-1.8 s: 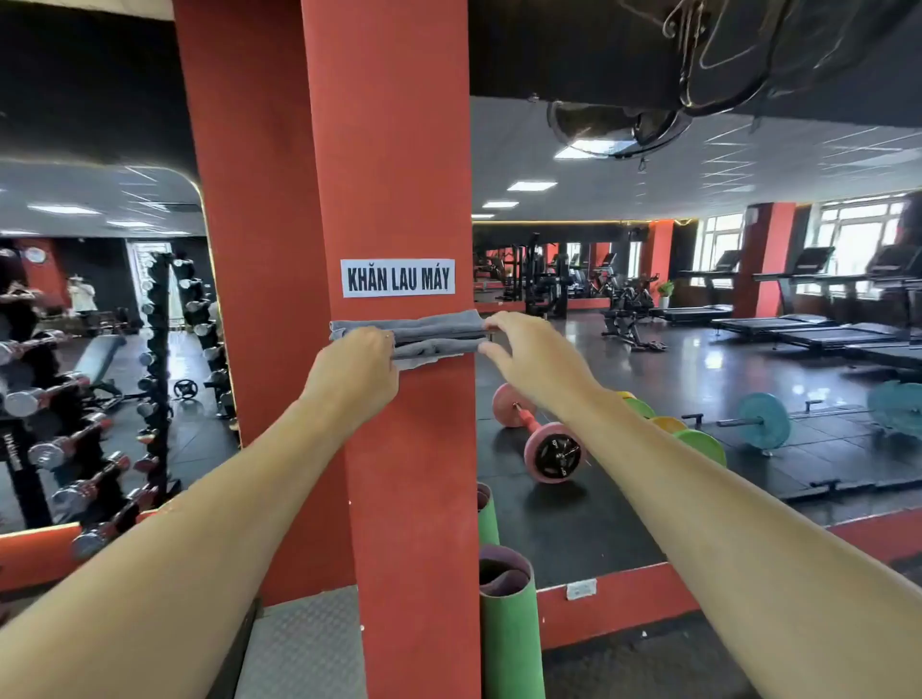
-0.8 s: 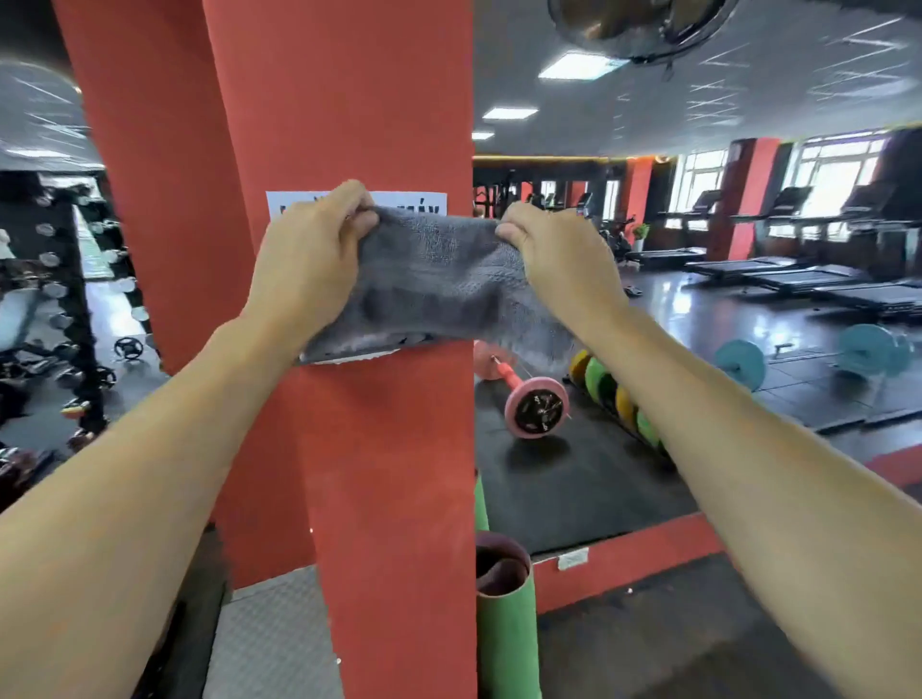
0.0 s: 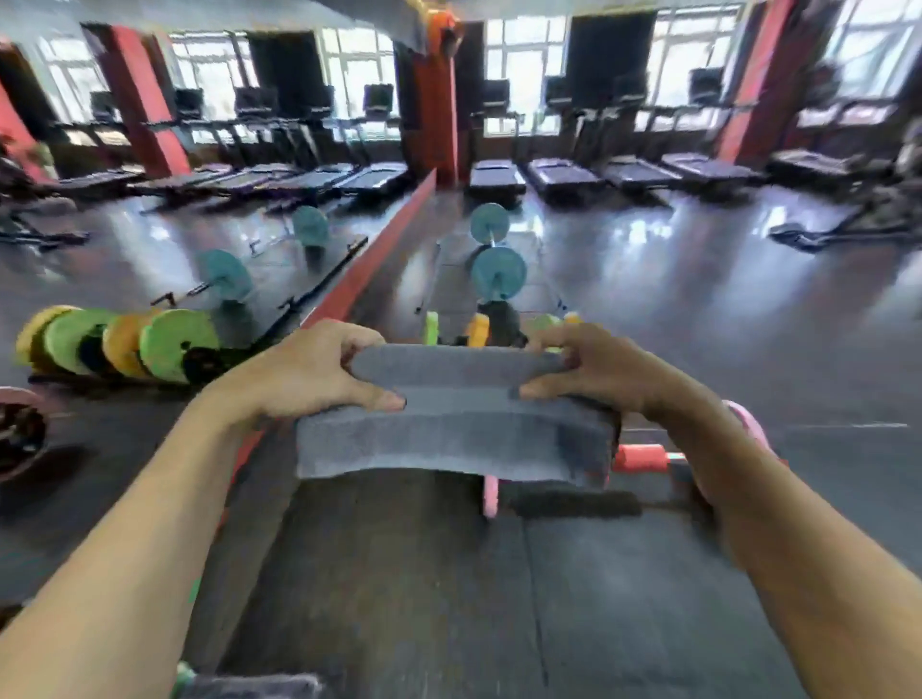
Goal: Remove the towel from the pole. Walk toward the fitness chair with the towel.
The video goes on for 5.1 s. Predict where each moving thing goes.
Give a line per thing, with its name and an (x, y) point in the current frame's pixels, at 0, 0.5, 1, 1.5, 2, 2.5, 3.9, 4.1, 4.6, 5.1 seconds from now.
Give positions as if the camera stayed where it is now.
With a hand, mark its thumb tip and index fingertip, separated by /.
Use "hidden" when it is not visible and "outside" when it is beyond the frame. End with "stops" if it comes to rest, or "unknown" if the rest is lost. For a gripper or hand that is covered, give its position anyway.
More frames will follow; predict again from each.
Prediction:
gray towel: (458, 411) outside outside hidden hidden hidden hidden hidden hidden hidden
left hand: (402, 408)/(390, 394) outside outside unknown
right hand: (519, 399)/(537, 386) outside outside unknown

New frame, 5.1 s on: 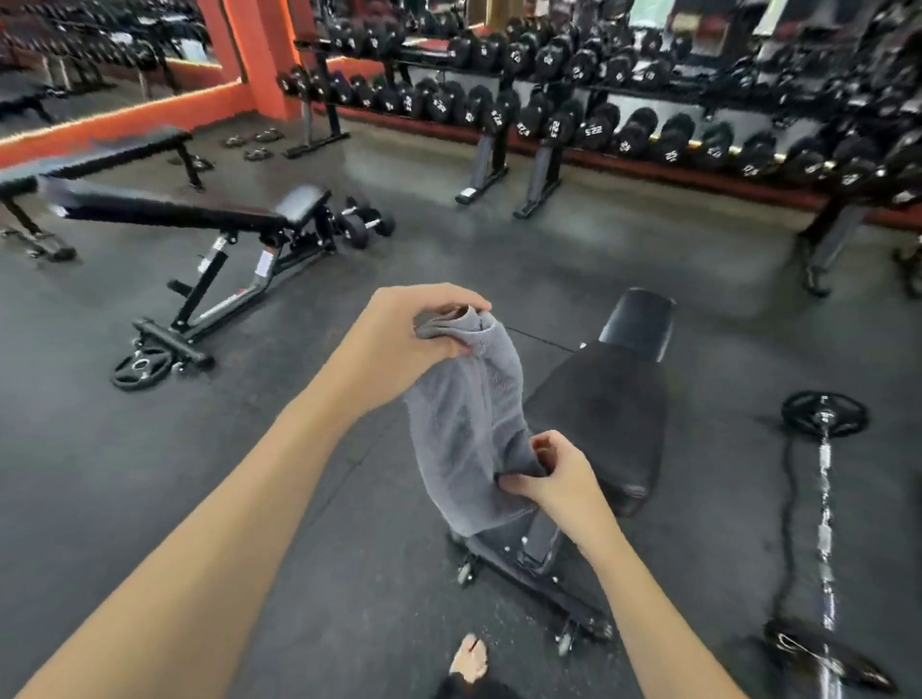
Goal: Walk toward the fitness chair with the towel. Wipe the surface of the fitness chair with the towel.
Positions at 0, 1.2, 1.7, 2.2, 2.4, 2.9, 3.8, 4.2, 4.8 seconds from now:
gray towel: (468, 425) (581, 319) (595, 425) (590, 441) (590, 441) (590, 438) (601, 402) (594, 428) (588, 407)
left hand: (464, 350)/(486, 312) (633, 289)/(652, 288) (669, 446)/(676, 460) (668, 421)/(685, 432) (649, 402)/(658, 409) (615, 395)/(641, 407) (615, 379)/(638, 389) (618, 390)/(645, 402) (621, 387)/(645, 401)
right hand: (499, 482)/(520, 458) (572, 338)/(580, 343) (601, 423)/(634, 441) (614, 427)/(638, 449) (617, 429)/(641, 452) (619, 430)/(645, 452) (614, 387)/(635, 401) (624, 421)/(647, 439) (603, 389)/(625, 404)

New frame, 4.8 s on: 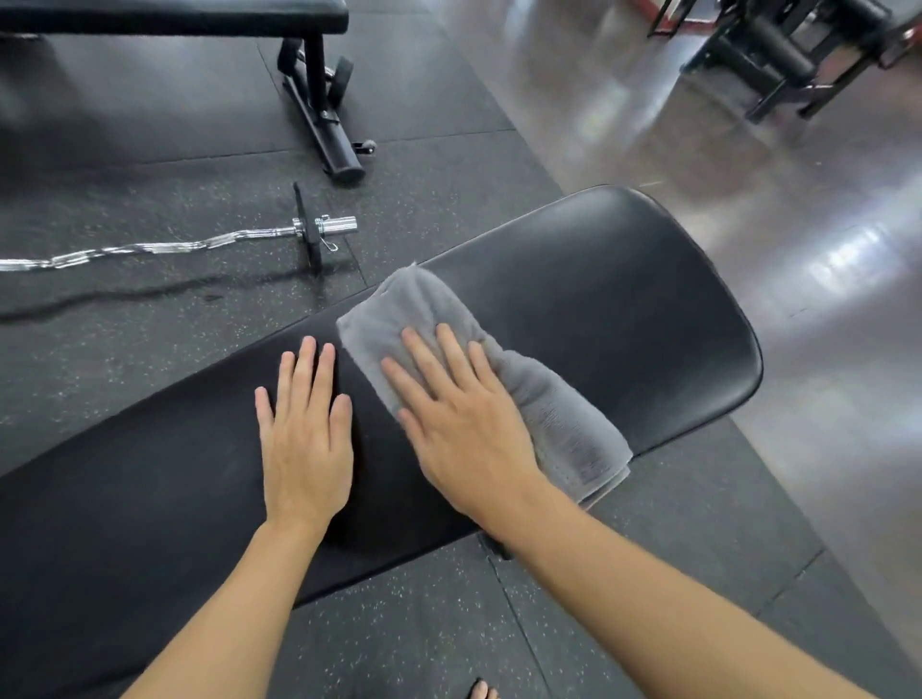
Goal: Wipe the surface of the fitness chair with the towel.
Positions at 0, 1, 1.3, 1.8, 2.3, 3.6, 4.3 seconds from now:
gray towel: (487, 386) (486, 398) (441, 407) (369, 450) (112, 582) (94, 541) outside
left hand: (336, 398)/(323, 349) (286, 450)/(275, 403) (251, 480)/(244, 424) (214, 495)/(198, 446) (27, 608)/(3, 561) outside outside
right hand: (408, 401)/(400, 351) (409, 408)/(405, 357) (383, 421)/(379, 355) (317, 451)/(306, 402) (49, 598)/(34, 550) (72, 545)/(79, 495) outside

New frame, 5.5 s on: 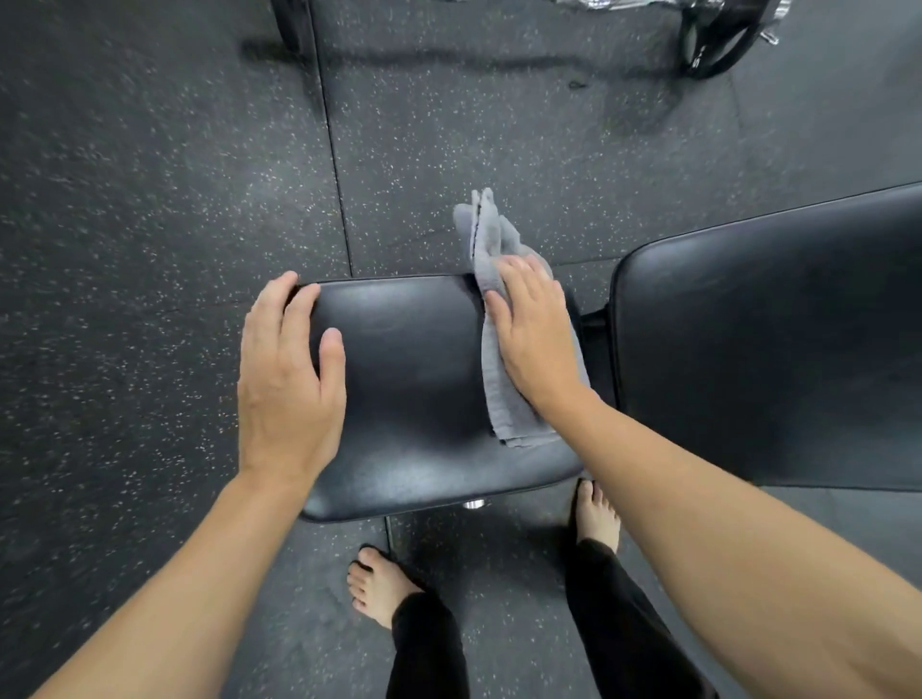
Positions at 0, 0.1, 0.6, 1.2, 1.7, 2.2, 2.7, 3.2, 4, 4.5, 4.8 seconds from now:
gray towel: (519, 324) (527, 332) (553, 450) (377, 511) (346, 338) (363, 413) (495, 357) (797, 289) (793, 266) outside outside
left hand: (322, 332)/(303, 292) (319, 335)/(301, 296) (320, 340)/(303, 299) (254, 329)/(289, 316) (131, 351)/(142, 315) (211, 338)/(224, 306) (408, 373)/(384, 317) (496, 366)/(455, 309) (690, 321)/(655, 269) outside/(866, 182) outside/(869, 181)
right hand: (495, 292)/(491, 276) (515, 298)/(519, 270) (549, 454)/(594, 434) (588, 509)/(598, 484) (249, 315)/(274, 323) (268, 498)/(247, 475) (516, 385)/(482, 354) (795, 265)/(776, 209) (704, 231)/(723, 244) outside outside

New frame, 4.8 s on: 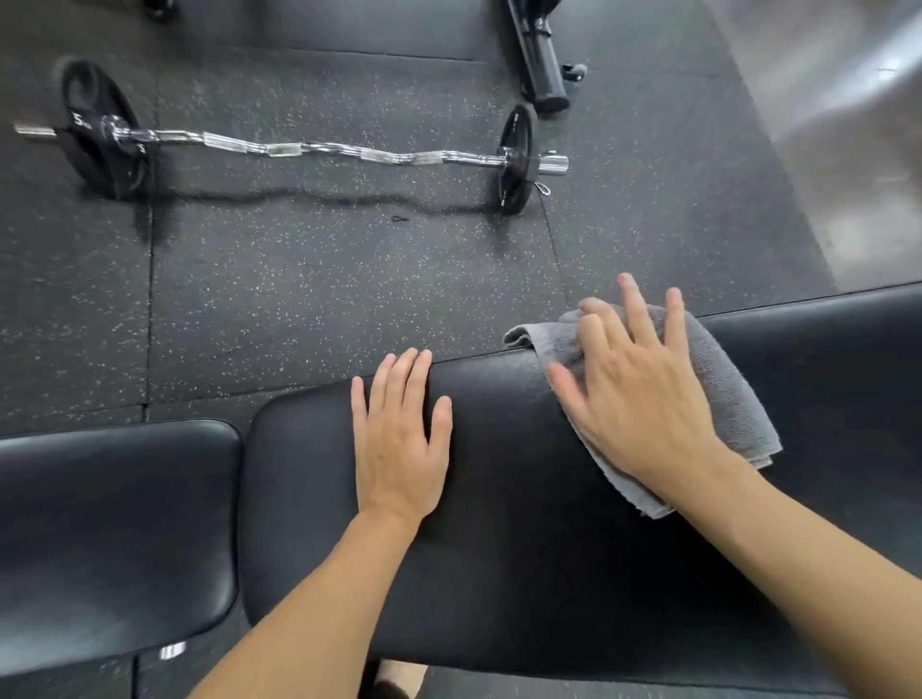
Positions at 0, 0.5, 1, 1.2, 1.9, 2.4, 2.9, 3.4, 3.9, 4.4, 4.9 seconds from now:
gray towel: (655, 404) (652, 404) (894, 383) outside (843, 368) outside outside outside outside outside outside
left hand: (436, 396)/(423, 355) (439, 396)/(425, 359) (568, 385)/(543, 335) (763, 368)/(705, 304) (748, 374)/(702, 316) outside outside outside outside outside (629, 548)/(599, 477)
right hand: (563, 359)/(599, 350) (565, 357)/(585, 352) (806, 321)/(808, 301) outside (774, 313)/(768, 306) outside outside outside outside outside outside

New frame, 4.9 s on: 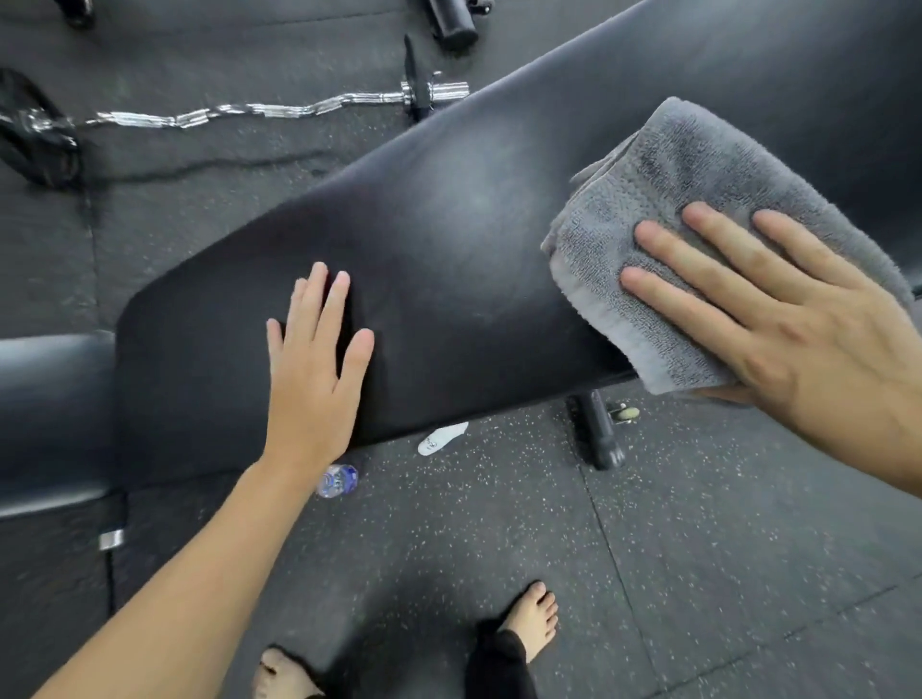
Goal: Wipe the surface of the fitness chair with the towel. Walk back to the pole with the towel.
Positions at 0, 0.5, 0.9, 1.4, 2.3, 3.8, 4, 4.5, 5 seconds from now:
gray towel: (713, 252) (339, 379) (355, 372) (173, 426) (153, 378) (345, 285) (358, 280) outside hidden
left hand: (360, 327)/(340, 276) (242, 373)/(226, 328) (186, 418)/(160, 376) (112, 425)/(124, 390) (43, 420)/(76, 411) (315, 353)/(278, 369) (320, 364)/(313, 362) outside unknown
right hand: (697, 334)/(639, 254) (339, 430)/(286, 384) (371, 424)/(314, 377) (157, 471)/(140, 429) (92, 382)/(108, 353) (345, 225)/(367, 208) (360, 221)/(393, 132) (533, 66)/(535, 50) unknown

